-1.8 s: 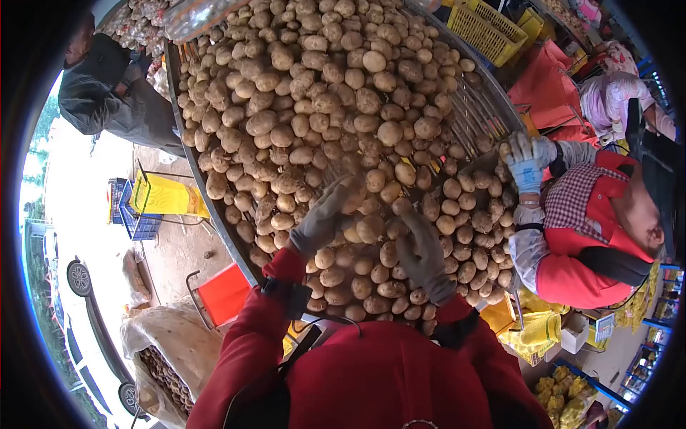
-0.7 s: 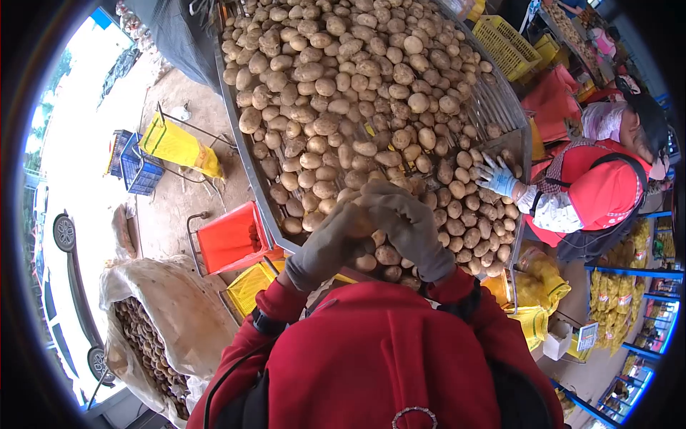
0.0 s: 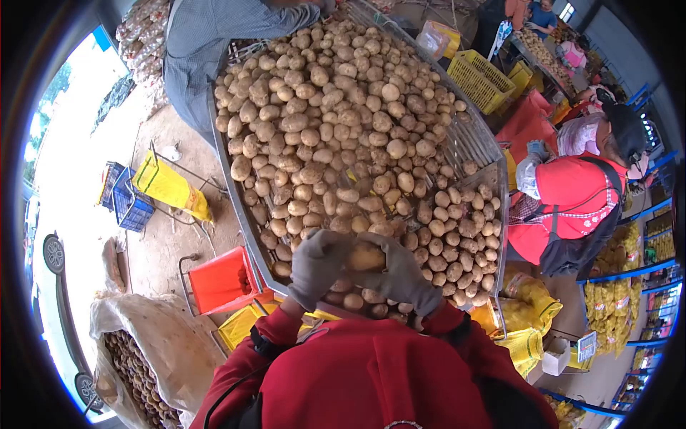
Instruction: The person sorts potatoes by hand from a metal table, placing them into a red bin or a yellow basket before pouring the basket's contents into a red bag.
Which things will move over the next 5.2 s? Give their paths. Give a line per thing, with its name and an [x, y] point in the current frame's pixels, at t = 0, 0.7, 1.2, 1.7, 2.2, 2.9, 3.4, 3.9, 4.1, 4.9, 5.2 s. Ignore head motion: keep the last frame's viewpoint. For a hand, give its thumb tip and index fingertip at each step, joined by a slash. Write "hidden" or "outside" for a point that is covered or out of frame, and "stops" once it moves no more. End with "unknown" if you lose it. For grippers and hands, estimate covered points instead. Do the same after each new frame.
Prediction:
large oval potato: [364, 256] [374, 256] [395, 259] [374, 240] [377, 251] [367, 259] [367, 268] [373, 269] [356, 276] [258, 332] hidden
left hand: [343, 241]/[341, 235] [377, 265]/[374, 231] [384, 259]/[384, 232] [377, 255]/[383, 230] [359, 232]/[375, 225] [368, 286]/[355, 242] [368, 288]/[359, 252] [384, 281]/[379, 254] [340, 266]/[359, 263] [247, 334]/[240, 334] [227, 300]/[212, 293]
right hand: [354, 277]/[362, 237] [389, 247]/[384, 241] [401, 254]/[379, 244] [404, 228]/[400, 222] [401, 233]/[398, 223] [397, 247]/[388, 241] [387, 243]/[382, 241] [385, 255]/[376, 246] [378, 255]/[368, 246] [349, 280]/[353, 278] [338, 297]/[326, 286]

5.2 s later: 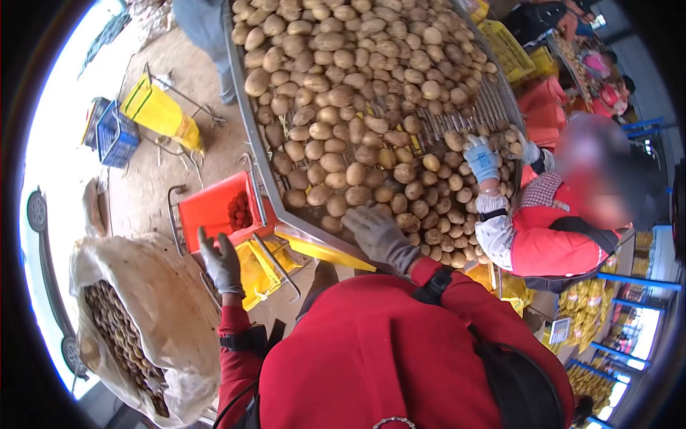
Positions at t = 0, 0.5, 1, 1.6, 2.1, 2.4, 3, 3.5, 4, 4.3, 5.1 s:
pair of small potatoes: hidden hidden hidden hidden hidden hidden [365, 156] [320, 220] [194, 209] hidden hidden
left hand: [226, 236]/[208, 228] [413, 214]/[419, 184] [379, 142]/[380, 131] [361, 169]/[353, 149] [328, 209]/[328, 202] [355, 180]/[351, 174] [314, 234]/[315, 222] [291, 231]/[322, 231] [184, 210]/[180, 204] [374, 220]/[383, 192] [432, 135]/[434, 116]
right hand: [361, 236]/[350, 221] [424, 224]/[423, 211] [428, 219]/[425, 207] [428, 232]/[425, 218] [429, 228]/[426, 219] [422, 240]/[420, 230] [366, 158]/[369, 155] [316, 234]/[310, 212] [405, 267]/[403, 258] [414, 264]/[409, 252] [432, 209]/[432, 198]

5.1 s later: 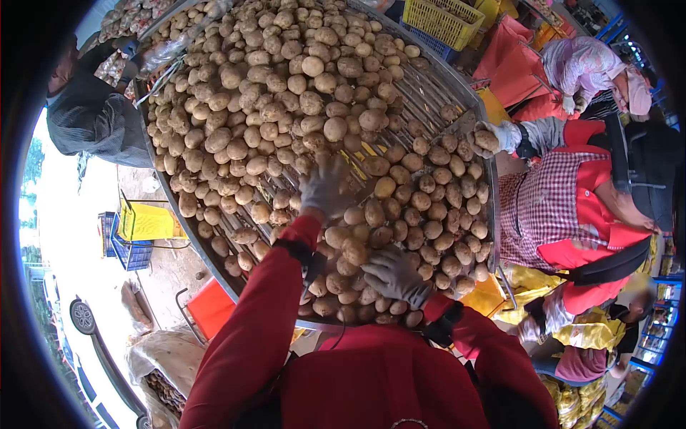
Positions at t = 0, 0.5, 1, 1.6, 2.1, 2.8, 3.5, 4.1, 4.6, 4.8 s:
oblong tan potato: hidden [359, 172] [296, 264] [271, 284] [252, 298] [265, 294] [269, 309] [249, 322] hidden hidden
large round muddy potato: hidden hidden hidden hidden hidden [295, 255] [322, 300] [345, 289] [333, 295] [323, 301]
left hand: [346, 185]/[343, 161] [319, 242]/[319, 224] [273, 247]/[301, 245] [296, 272]/[284, 256] [261, 296]/[253, 281] [249, 307]/[260, 282] [265, 324]/[277, 318] [240, 317]/[241, 301] [230, 306]/[231, 296] [251, 323]/[251, 314]
right hand: [370, 269]/[367, 257] [350, 180]/[350, 164] [316, 170]/[313, 145] [302, 207]/[301, 190] [315, 124]/[328, 104] [267, 292]/[250, 255] [305, 317]/[283, 320] [327, 296]/[311, 297] [319, 304]/[299, 305] [301, 317]/[282, 314]

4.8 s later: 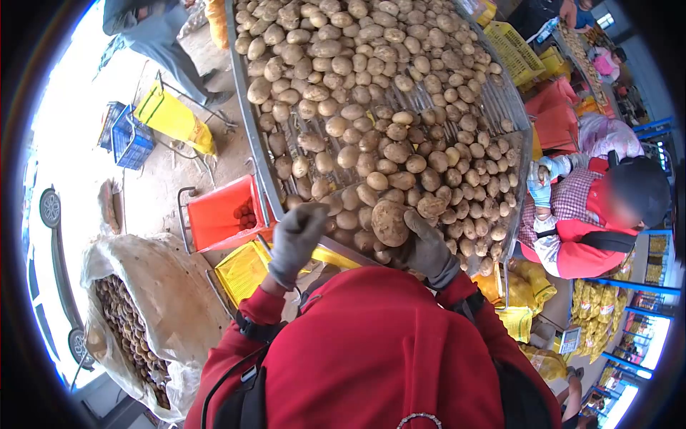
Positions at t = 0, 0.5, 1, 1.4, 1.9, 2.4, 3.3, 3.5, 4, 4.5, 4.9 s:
large round muddy potato: [390, 223] [347, 225] [339, 235] [358, 235] [355, 248] [346, 261] [247, 261] [247, 261] hidden hidden hidden
left hand: [328, 215]/[329, 206] [312, 216]/[317, 222] [301, 229]/[295, 224] [327, 242]/[327, 241] [354, 272]/[351, 262] [315, 276]/[307, 269] [195, 306]/[195, 307] [188, 256]/[188, 256] [247, 213]/[246, 213] [257, 215]/[256, 214] [258, 220]/[259, 221]
right hand: [411, 212]/[379, 209] [331, 225]/[318, 214] [314, 254]/[303, 200] [358, 212]/[331, 230] [368, 239]/[347, 251] [344, 253]/[328, 279] [295, 246]/[293, 227] [332, 223]/[338, 207] [337, 222]/[346, 206] [337, 226]/[356, 220] [338, 220]/[342, 210]

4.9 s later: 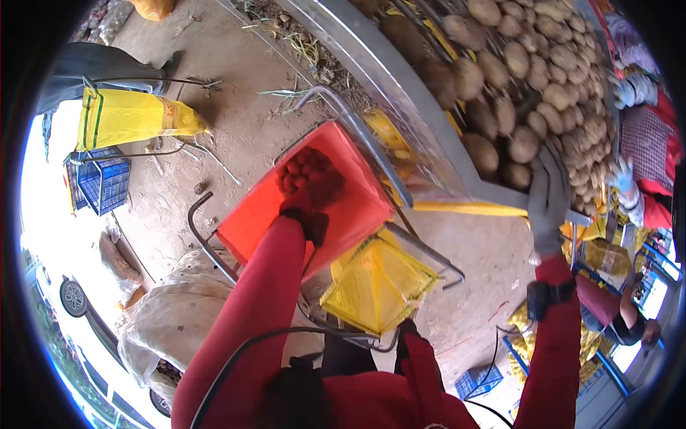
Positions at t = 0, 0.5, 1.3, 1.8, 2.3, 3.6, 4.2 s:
left hand: [332, 190]/[329, 189] [358, 328]/[358, 296] [525, 259]/[522, 228] [582, 177]/[589, 133] [578, 77]/[564, 39] [571, 68]/[557, 56] outside
right hand: [542, 168]/[541, 150] [542, 178]/[552, 159] [555, 238]/[565, 216] [589, 210]/[593, 184] [610, 188]/[605, 172] outside [582, 0]/outside

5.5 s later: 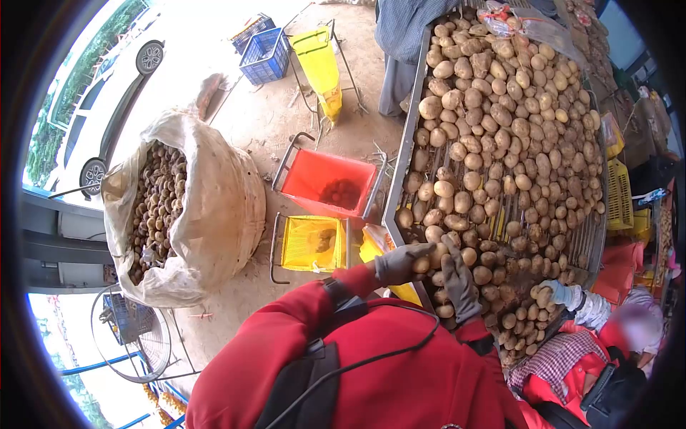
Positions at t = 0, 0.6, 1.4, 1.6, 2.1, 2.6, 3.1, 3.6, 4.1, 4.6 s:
smooth yellowish potato: hidden hidden hidden hidden hidden hidden hidden [553, 198] [466, 247] [423, 249]
left hand: [425, 267]/[435, 239] [442, 228]/[448, 196] [578, 128]/[573, 111] [574, 145]/[570, 133] [569, 165]/[576, 155] [536, 207]/[533, 202] [472, 215]/[482, 205] [429, 218]/[438, 201] [472, 235]/[476, 239] [429, 263]/[438, 230]
right hand: [443, 257]/[446, 241] [451, 306]/[456, 289] [513, 281]/[513, 272] [566, 224]/[570, 216] [585, 189]/[592, 193] [559, 210]/[566, 211] [576, 173]/[583, 162] [549, 206]/[558, 186] [498, 251]/[497, 236] [522, 187]/[535, 171]

